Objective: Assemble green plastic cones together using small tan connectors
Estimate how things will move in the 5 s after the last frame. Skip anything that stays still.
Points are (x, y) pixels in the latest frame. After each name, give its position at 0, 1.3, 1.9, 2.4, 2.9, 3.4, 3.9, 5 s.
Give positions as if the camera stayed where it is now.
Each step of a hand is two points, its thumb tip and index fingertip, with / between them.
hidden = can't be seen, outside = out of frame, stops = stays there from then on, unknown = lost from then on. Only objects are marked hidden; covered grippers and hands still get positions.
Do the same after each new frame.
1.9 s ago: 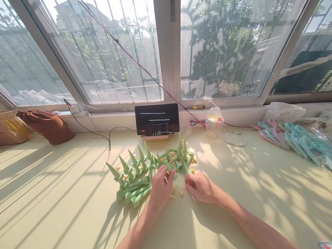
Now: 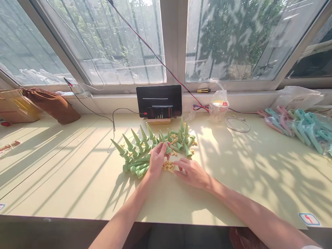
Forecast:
green plastic cone: (168, 150) (171, 150) (177, 153) (178, 154) (179, 153) (178, 151) (177, 146) (179, 142)
small tan connector: (173, 163) (174, 164) (186, 151) stops
left hand: (168, 143)/(171, 144) (171, 144)/(175, 147) (179, 149)/(174, 157) (180, 151)/(176, 158) (180, 151)/(174, 159) (181, 151)/(178, 158) (181, 154)/(180, 155) (181, 154)/(180, 147)
right hand: (177, 171)/(173, 167) (176, 167)/(176, 168) (188, 153)/(187, 151) (186, 154)/(184, 154) (187, 154)/(184, 155) (188, 154)/(183, 155) (187, 152)/(185, 154) (188, 151)/(184, 150)

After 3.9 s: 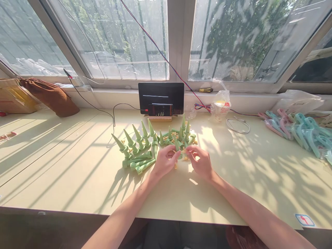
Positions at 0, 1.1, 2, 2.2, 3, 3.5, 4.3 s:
left hand: (182, 152)/(180, 153) (181, 153)/(180, 145) (181, 152)/(180, 145) (180, 151)/(179, 145) (181, 153)/(180, 147) stops
right hand: (187, 151)/(185, 152) (188, 150)/(184, 148) (187, 151)/(185, 154) (185, 152)/(184, 148) (186, 152)/(185, 153) (188, 151)/(192, 160) (188, 149)/(187, 155)

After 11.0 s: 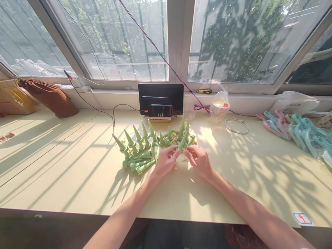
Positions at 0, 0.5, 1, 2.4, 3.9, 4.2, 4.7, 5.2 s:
green plastic cone: (182, 143) (183, 147) (186, 148) (185, 146) (183, 147) (183, 148) (186, 150) (184, 146)
small tan connector: (184, 149) (186, 152) (188, 154) (185, 152) (186, 152) (185, 153) (188, 155) (186, 152)
right hand: (186, 151)/(186, 153) (186, 152)/(188, 159) (187, 148)/(191, 159) (184, 152)/(189, 162) (187, 152)/(188, 158) (186, 152)/(189, 159) (186, 151)/(191, 159) (186, 147)/(188, 157)

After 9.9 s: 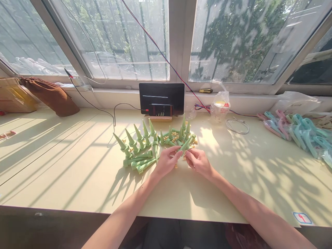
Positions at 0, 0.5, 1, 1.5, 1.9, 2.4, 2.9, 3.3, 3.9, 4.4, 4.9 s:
left hand: (183, 152)/(185, 149) (183, 152)/(183, 147) (182, 149)/(184, 150) (183, 152)/(185, 151) (184, 153)/(185, 149) (183, 151)/(187, 149) (183, 153)/(184, 161) (182, 153)/(185, 159) (183, 153)/(186, 159) (183, 153)/(186, 158) (181, 149)/(181, 148)

